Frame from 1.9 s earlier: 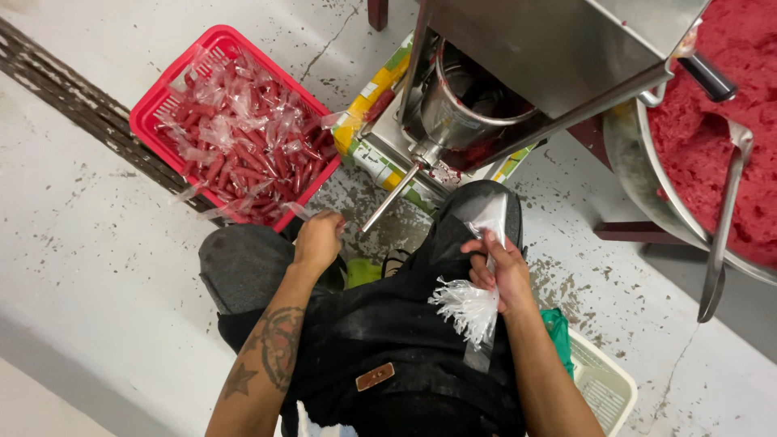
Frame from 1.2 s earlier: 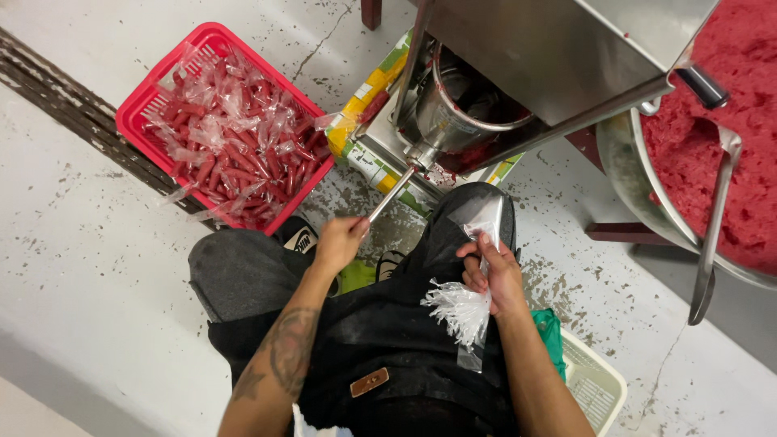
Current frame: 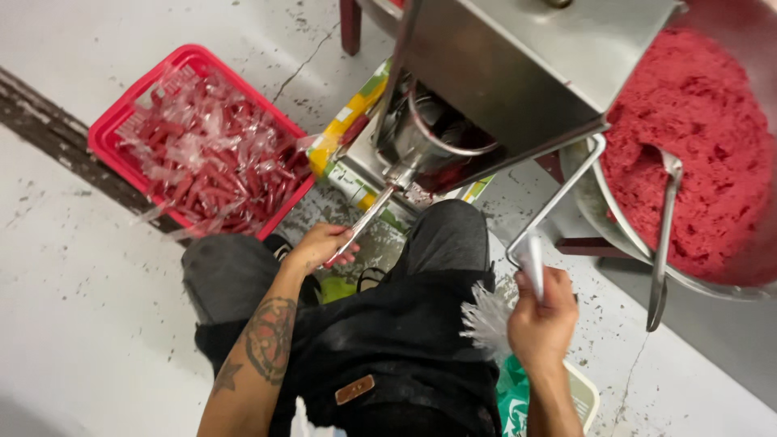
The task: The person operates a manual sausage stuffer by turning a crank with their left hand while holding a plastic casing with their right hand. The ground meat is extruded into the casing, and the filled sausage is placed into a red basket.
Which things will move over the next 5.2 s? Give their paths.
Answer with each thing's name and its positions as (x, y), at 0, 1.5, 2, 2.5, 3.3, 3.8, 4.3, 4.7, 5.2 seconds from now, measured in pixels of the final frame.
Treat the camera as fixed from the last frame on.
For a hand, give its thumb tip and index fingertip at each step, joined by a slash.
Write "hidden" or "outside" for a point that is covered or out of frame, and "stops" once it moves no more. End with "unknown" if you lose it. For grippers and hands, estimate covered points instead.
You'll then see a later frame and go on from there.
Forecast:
metal crank with black grip: (544, 214) (535, 179) stops
bundle of clear casings with white ties: (507, 303) (454, 325) (429, 321) (423, 309) (463, 281) stops
clear plastic sausage casing: (341, 251) (314, 243) hidden hidden hidden hidden hidden hidden hidden
clear plastic sausage casing: hidden hidden (397, 241) (397, 257) (326, 255) (281, 240) (311, 248) (316, 259) (315, 254)
left hand: (352, 234)/(358, 238) (314, 247)/(321, 245) (400, 253)/(407, 255) (392, 255)/(389, 236) (339, 256)/(326, 244) (312, 253)/(315, 251) (336, 257)/(340, 251) (332, 264)/(334, 252) (324, 260)/(324, 249)
right hand: (524, 278)/(524, 265) (451, 278)/(441, 292) (425, 280)/(415, 296) (427, 271)/(426, 270) (476, 245)/(474, 255) stops

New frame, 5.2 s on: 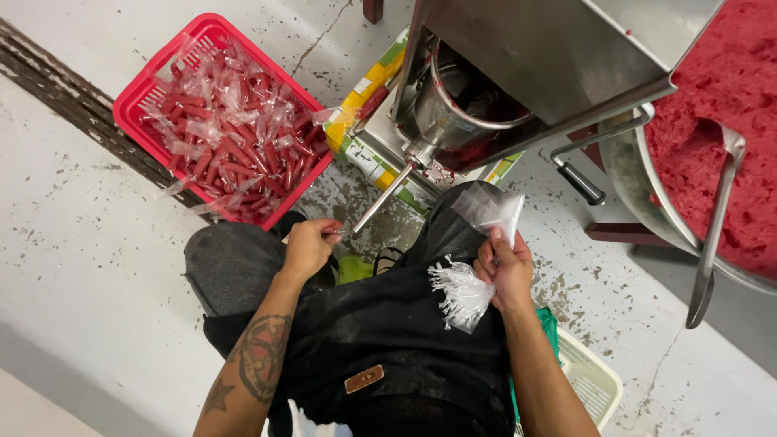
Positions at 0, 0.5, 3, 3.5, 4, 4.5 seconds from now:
metal crank with black grip: (566, 158) (566, 158) (734, 97) (676, 139) (600, 194) (561, 177)
bundle of clear casings with white ties: (481, 262) (479, 257) (766, 176) (673, 228) (562, 289) (462, 294)
clear plastic sausage casing: (330, 232) (357, 223) (350, 238) (348, 241) (354, 231) hidden
left hand: (340, 238)/(340, 227) (368, 222)/(366, 218) (360, 222)/(362, 223) (366, 222)/(366, 224) (360, 233)/(367, 232) (423, 274)/(415, 230)
right hand: (495, 230)/(493, 240) (502, 235)/(490, 243) (744, 235)/(742, 252) unknown

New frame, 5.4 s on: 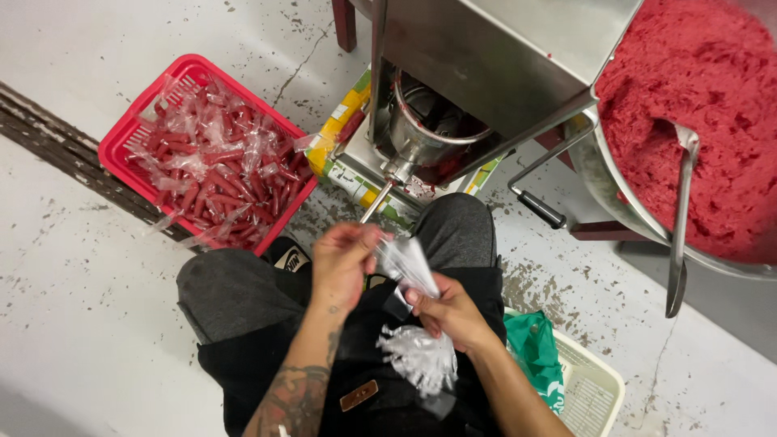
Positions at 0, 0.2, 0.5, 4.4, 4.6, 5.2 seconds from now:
metal crank with black grip: (526, 185) (526, 185) (526, 185) (600, 209) (549, 214) (537, 237)
bundle of clear casings with white ties: (419, 318) (423, 323) (462, 290) (601, 302) (539, 317) (411, 300)
clear plastic sausage casing: (386, 249) (330, 241) (287, 241) (342, 257) (271, 217) hidden
left hand: (376, 230)/(367, 233) (298, 201)/(283, 208) (312, 237)/(302, 224) (350, 261)/(356, 256) (294, 232)/(286, 222) (417, 297)/(395, 254)
right hand: (405, 293)/(411, 294) (413, 288)/(414, 299) (465, 251)/(465, 265) (628, 302)/(631, 284) (561, 302)/(557, 292) (413, 257)/(407, 263)

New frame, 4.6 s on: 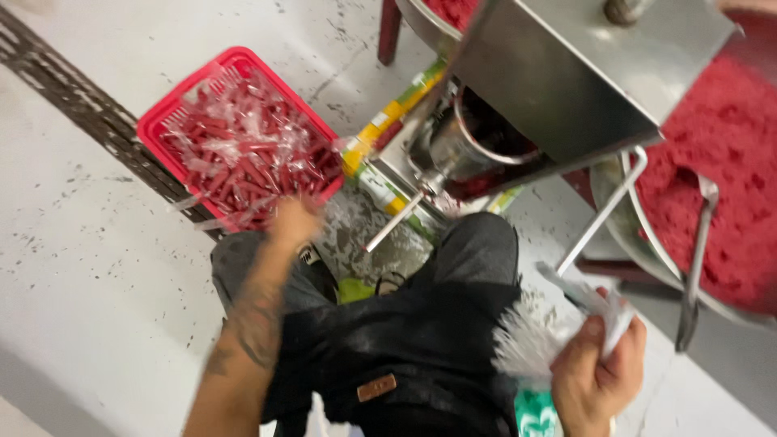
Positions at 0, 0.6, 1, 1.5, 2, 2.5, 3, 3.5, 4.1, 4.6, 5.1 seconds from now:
metal crank with black grip: (589, 233) (573, 254) (573, 254) (573, 254) (573, 254) (573, 254) (573, 254) (583, 242) (674, 148) (583, 196) (583, 199)
bundle of clear casings with white ties: (565, 330) (436, 302) (447, 305) (435, 314) (431, 338) (479, 308) (481, 309) (544, 309) (629, 183) (550, 262) (549, 267)
clear plastic sausage casing: hidden (424, 266) (419, 251) (420, 252) (376, 223) (332, 244) (353, 247) (412, 203) (393, 222) (362, 254) (356, 262)
left hand: (323, 224)/(316, 213) (445, 299)/(424, 256) (404, 256)/(400, 242) (396, 245)/(397, 238) (329, 186)/(319, 191) (344, 249)/(343, 241) (350, 253)/(352, 250) (420, 196)/(411, 221) (391, 223)/(394, 233) (379, 238)/(374, 241) (372, 244)/(366, 246)
right hand: (588, 318)/(584, 308) (443, 261)/(435, 266) (448, 260)/(448, 269) (443, 271)/(440, 269) (412, 304)/(411, 299) (478, 263)/(480, 277) (481, 262)/(481, 275) (558, 313)/(587, 284) (660, 105)/(677, 88) (566, 225)/(562, 233) (565, 225)/(558, 235)

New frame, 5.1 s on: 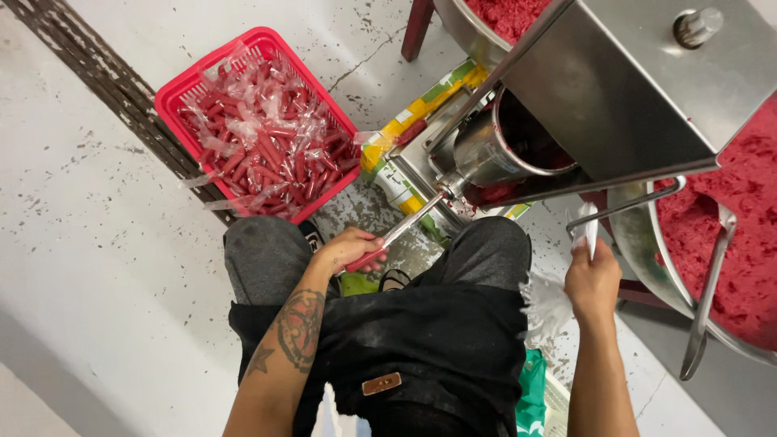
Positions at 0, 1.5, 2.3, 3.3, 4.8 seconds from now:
metal crank with black grip: (605, 215) (647, 189) (647, 189) (671, 191) (655, 263)
bundle of clear casings with white ties: (562, 279) (450, 302) (494, 287) (624, 232) (624, 341)
clear plastic sausage casing: hidden (443, 248) (346, 230) (373, 254) (374, 251)
left hand: (385, 240)/(377, 241) (432, 239)/(433, 227) (353, 238)/(352, 233) (384, 243)/(385, 248) (395, 235)/(396, 245)
right hand: (583, 239)/(574, 249) (460, 266)/(465, 261) (526, 250)/(514, 262) (655, 204)/(655, 192) (655, 336)/(662, 326)

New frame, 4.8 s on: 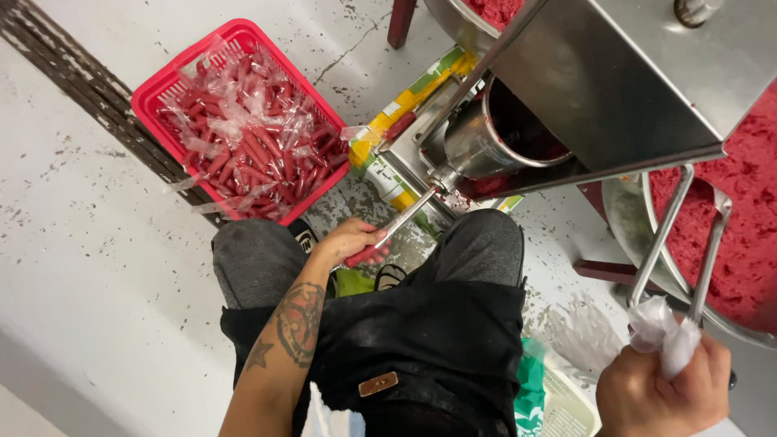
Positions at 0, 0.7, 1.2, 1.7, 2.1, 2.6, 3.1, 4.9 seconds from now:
metal crank with black grip: (652, 261) (612, 239) (626, 205) (626, 205) (626, 205) (626, 205) (626, 205) hidden
bundle of clear casings with white ties: (622, 337) (551, 321) (487, 319) (469, 317) (444, 306) (488, 289) (486, 289) hidden
clear plastic sausage casing: (367, 251) (362, 257) (316, 197) hidden hidden hidden hidden hidden
clear plastic sausage casing: hidden hidden hidden (456, 249) (441, 255) (353, 233) (360, 244) (374, 244)
left hand: (387, 235)/(389, 244) (375, 255)/(383, 253) (358, 215)/(346, 192) (450, 253)/(447, 229) (431, 234)/(434, 229) (364, 245)/(357, 237) (365, 251)/(359, 244) (387, 231)/(387, 239)
right hand: (652, 333)/(660, 322) (576, 299)/(581, 293) (506, 251)/(492, 275) (480, 263)/(473, 280) (472, 259)/(450, 263) (514, 252)/(497, 253) (512, 250)/(494, 251) unknown

